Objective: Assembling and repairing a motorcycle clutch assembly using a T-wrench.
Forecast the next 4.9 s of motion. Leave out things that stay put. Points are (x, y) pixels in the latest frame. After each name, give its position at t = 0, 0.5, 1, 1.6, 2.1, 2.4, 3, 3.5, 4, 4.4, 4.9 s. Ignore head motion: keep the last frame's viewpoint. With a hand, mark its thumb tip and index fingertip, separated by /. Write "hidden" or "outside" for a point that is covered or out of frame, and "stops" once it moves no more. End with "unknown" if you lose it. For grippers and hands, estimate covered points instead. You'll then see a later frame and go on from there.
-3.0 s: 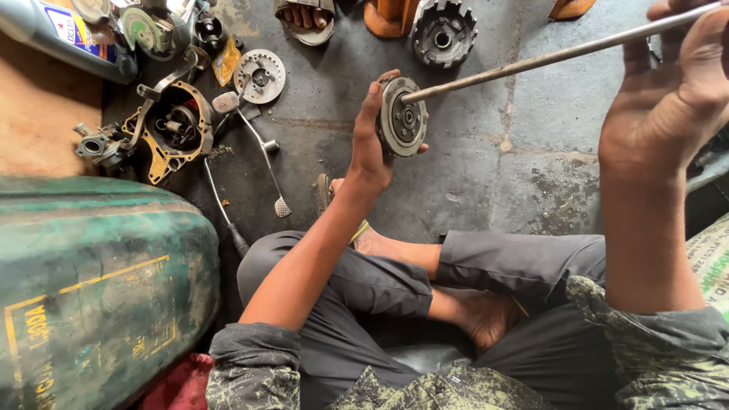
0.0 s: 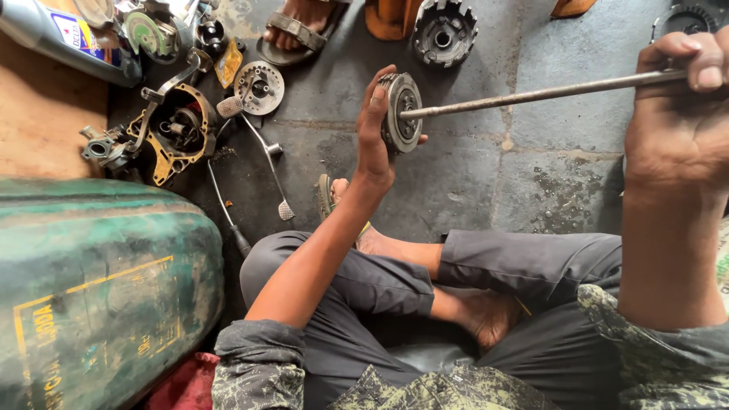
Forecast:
long steel T-wrench: hidden (582, 89) (577, 93) (591, 112) (573, 72) (559, 62) (566, 64) (555, 62) (556, 64) (562, 62) (570, 70)
left hand: (379, 92)/(392, 66) (383, 86)/(394, 62) (383, 83)/(398, 59) (387, 87)/(414, 88) (378, 81)/(402, 78) (382, 82)/(402, 80) (390, 84)/(405, 80) (386, 84)/(405, 83) (390, 87)/(405, 82) (392, 84)/(415, 86) (392, 91)/(401, 82)

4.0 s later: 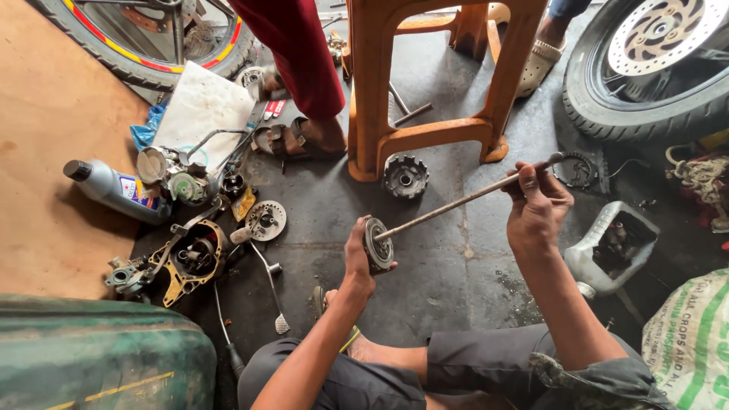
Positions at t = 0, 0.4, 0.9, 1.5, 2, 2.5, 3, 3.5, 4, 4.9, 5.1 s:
round metal clutch plate assembly: (378, 244) (380, 244) (379, 246) (380, 246) (375, 246) (367, 243) (386, 249) (377, 242) (364, 232) (354, 227) (352, 225)
long steel T-wrench: (469, 198) (471, 197) (479, 201) (471, 199) (471, 209) (462, 214) (482, 203) (473, 208) (488, 210) (476, 215) (475, 214)
left hand: (360, 221)/(372, 217) (361, 219)/(380, 219) (362, 224)/(369, 217) (360, 223)/(369, 218) (355, 223)/(370, 221) (347, 221)/(359, 216) (370, 226)/(380, 220) (356, 220)/(370, 213) (343, 217)/(353, 200) (339, 219)/(340, 197) (340, 223)/(338, 197)
right hand: (528, 170)/(524, 167) (534, 170)/(535, 166) (537, 166)/(546, 163) (574, 179)/(560, 143) (568, 161)/(535, 175) (530, 174)/(507, 166) (588, 171)/(594, 133) (597, 165)/(544, 163) (600, 173)/(575, 194) (577, 178)/(561, 189) (574, 179)/(555, 187)

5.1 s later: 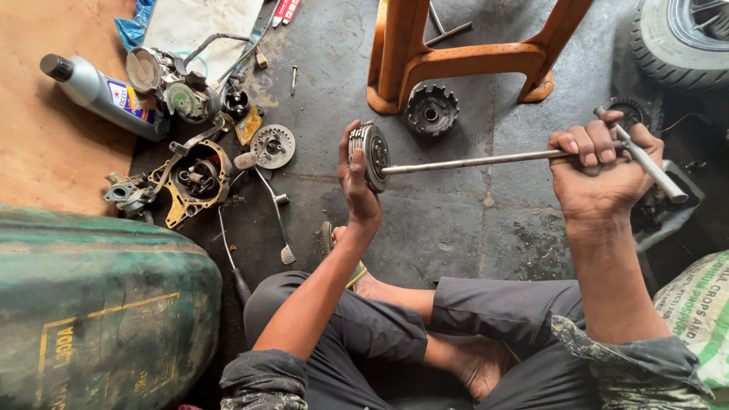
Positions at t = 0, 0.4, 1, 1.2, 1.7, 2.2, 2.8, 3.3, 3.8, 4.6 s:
round metal clutch plate assembly: (370, 157) (368, 160) (376, 167) (382, 175) (379, 175) (391, 183) (387, 180) (371, 171) stops
long steel T-wrench: (510, 157) (500, 154) (502, 158) (508, 165) (501, 168) (519, 176) (517, 165) (498, 184) (496, 158) (531, 162)
left hand: (358, 153)/(357, 123) (354, 148)/(356, 125) (356, 146)/(369, 133) (362, 149)/(381, 144) (362, 146)/(375, 145) (372, 158)/(389, 154) (364, 155)/(381, 147) (351, 145)/(367, 136) (351, 148)/(363, 135) (342, 146)/(363, 130)
right hand: (641, 124)/(617, 132) (616, 130)/(601, 115) (618, 141)/(601, 125) (626, 153)/(602, 129) (590, 126)/(574, 119) (654, 154)/(694, 96) (682, 128)/(657, 117) (590, 176)/(552, 149) (656, 135)/(660, 84) (677, 122)/(640, 156)

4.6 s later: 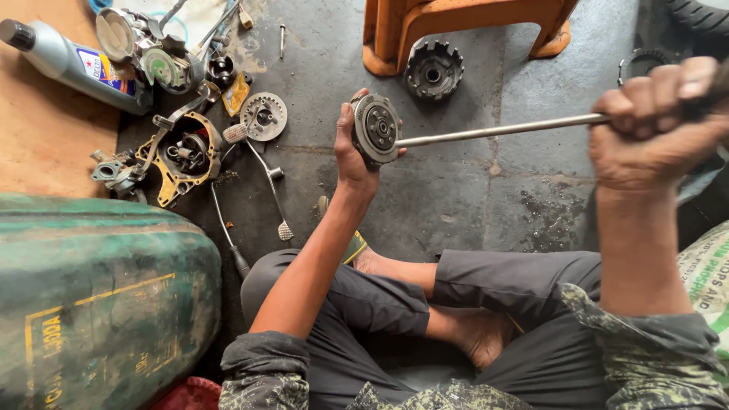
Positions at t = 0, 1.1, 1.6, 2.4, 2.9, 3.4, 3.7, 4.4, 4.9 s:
long steel T-wrench: (552, 123) (540, 127) (542, 121) (542, 120) (550, 124) (546, 124) (541, 119) (539, 123) (528, 125)
left hand: (343, 108)/(366, 90) (368, 125)/(365, 88) (380, 141)/(373, 90) (362, 123)/(363, 83) (351, 114)/(357, 80) (360, 120)/(365, 83) (368, 130)/(367, 86) (359, 121)/(363, 84) (352, 122)/(353, 86)
right hand: outside/(680, 114) (715, 82)/(674, 121) (723, 80)/(678, 92) (723, 74)/(673, 102) (726, 87)/(679, 113) (727, 83)/(677, 113) outside/(677, 77) (712, 84)/(674, 85) (683, 84)/(691, 74)

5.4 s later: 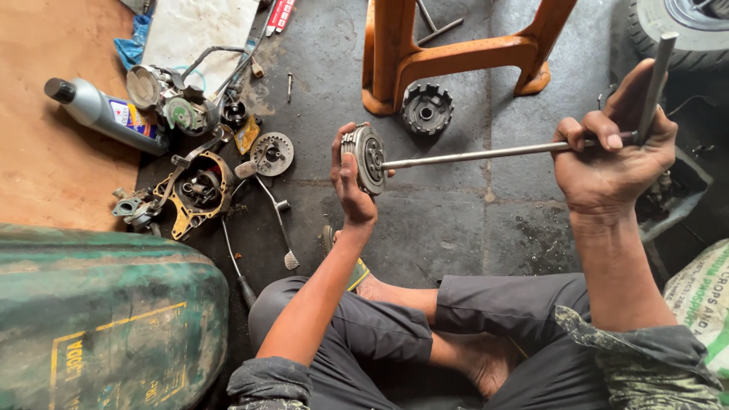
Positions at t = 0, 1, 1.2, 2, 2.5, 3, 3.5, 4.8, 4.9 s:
round metal clutch plate assembly: (366, 159) (357, 156) (346, 153) (381, 179) (380, 176) (376, 174) (375, 173) (360, 155) (360, 156)
long steel T-wrench: (513, 151) (488, 157) (470, 155) (505, 162) (503, 156) (507, 165) (503, 164) (510, 147) (507, 148)
left hand: (347, 155)/(351, 124) (338, 136)/(351, 120) (331, 134)/(340, 114) (362, 153)/(376, 146) (356, 153)/(372, 145) (351, 150)/(368, 142) (351, 149)/(368, 137) (327, 140)/(346, 117) (328, 141)/(347, 117)
right hand: (657, 108)/(657, 103) (600, 133)/(561, 146) (571, 144)/(515, 127) (653, 128)/(637, 82) (653, 111)/(627, 89) (634, 129)/(615, 155) (615, 138)/(591, 114) (612, 110)/(586, 110) (607, 111)/(581, 110)

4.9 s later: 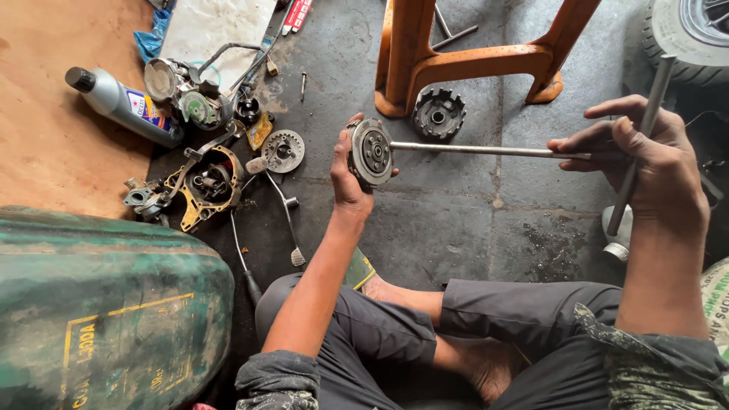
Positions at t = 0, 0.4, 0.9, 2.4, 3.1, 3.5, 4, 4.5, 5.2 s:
round metal clutch plate assembly: (371, 153) (374, 152) (375, 152) (380, 153) (393, 174) (391, 171) (397, 176) (398, 178) (391, 170)
long steel T-wrench: (518, 151) (518, 153) (519, 153) (525, 155) (524, 170) (527, 167) (534, 164) (531, 153) (528, 161)
left hand: (341, 136)/(360, 114) (347, 135)/(362, 112) (350, 136)/(364, 113) (360, 137)/(374, 114) (374, 143)/(392, 141) (369, 146)/(389, 140) (375, 152)/(393, 143) (373, 153)/(392, 146) (365, 148)/(387, 138)
right hand: (619, 118)/(593, 118) (623, 119)/(595, 120) (627, 117)/(600, 123) (624, 101)/(618, 104) (612, 116)/(606, 118) (622, 136)/(623, 115) (678, 163)/(684, 105) (679, 162)/(692, 97) (700, 135)/(656, 160)

